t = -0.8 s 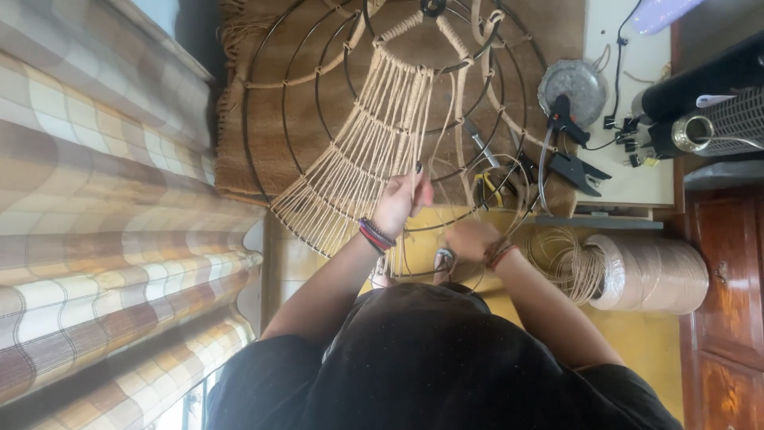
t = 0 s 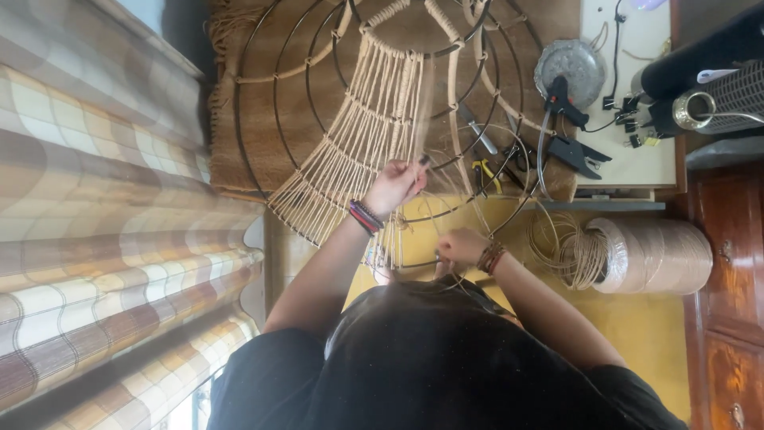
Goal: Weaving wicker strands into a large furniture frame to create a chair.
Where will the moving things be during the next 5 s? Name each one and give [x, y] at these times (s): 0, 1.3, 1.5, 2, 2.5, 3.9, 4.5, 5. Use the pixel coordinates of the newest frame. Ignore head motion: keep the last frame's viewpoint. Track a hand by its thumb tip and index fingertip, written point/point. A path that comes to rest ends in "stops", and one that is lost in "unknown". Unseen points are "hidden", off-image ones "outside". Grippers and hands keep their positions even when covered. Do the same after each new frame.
loose beige wicker strand: [426, 191] [437, 140] [464, 122] [503, 71] [481, 121] [428, 164] [447, 168] [449, 153]
left hand: [424, 160]/[425, 185] [430, 166]/[433, 179] [429, 163]/[425, 186] [424, 162]/[426, 181] [415, 154]/[429, 173] [405, 167]/[407, 174] [463, 192]/[465, 171] [449, 161]/[449, 194]
right hand: [436, 242]/[440, 251] [447, 201]/[450, 204] [452, 198]/[444, 195] [519, 70]/[503, 78] [477, 136]/[468, 122] [454, 228]/[452, 228] [464, 226]/[470, 233] [464, 201]/[454, 202]

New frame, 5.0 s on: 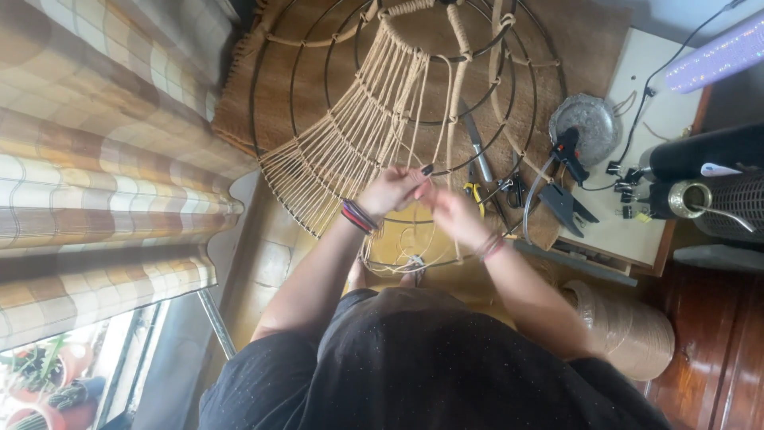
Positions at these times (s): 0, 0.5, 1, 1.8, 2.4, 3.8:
loose beige wicker strand: [434, 158] [425, 157] [413, 173] [400, 156] [403, 141] [423, 160]
left hand: [430, 164]/[421, 196] [415, 158]/[416, 194] [411, 171]/[425, 172] [416, 186]/[400, 188] [390, 172]/[406, 153] [398, 160]/[410, 148]
right hand: [435, 209]/[426, 207] [436, 229]/[436, 229] [442, 215]/[439, 220] [451, 203]/[436, 174] [428, 135]/[423, 120] [410, 194]/[422, 191]

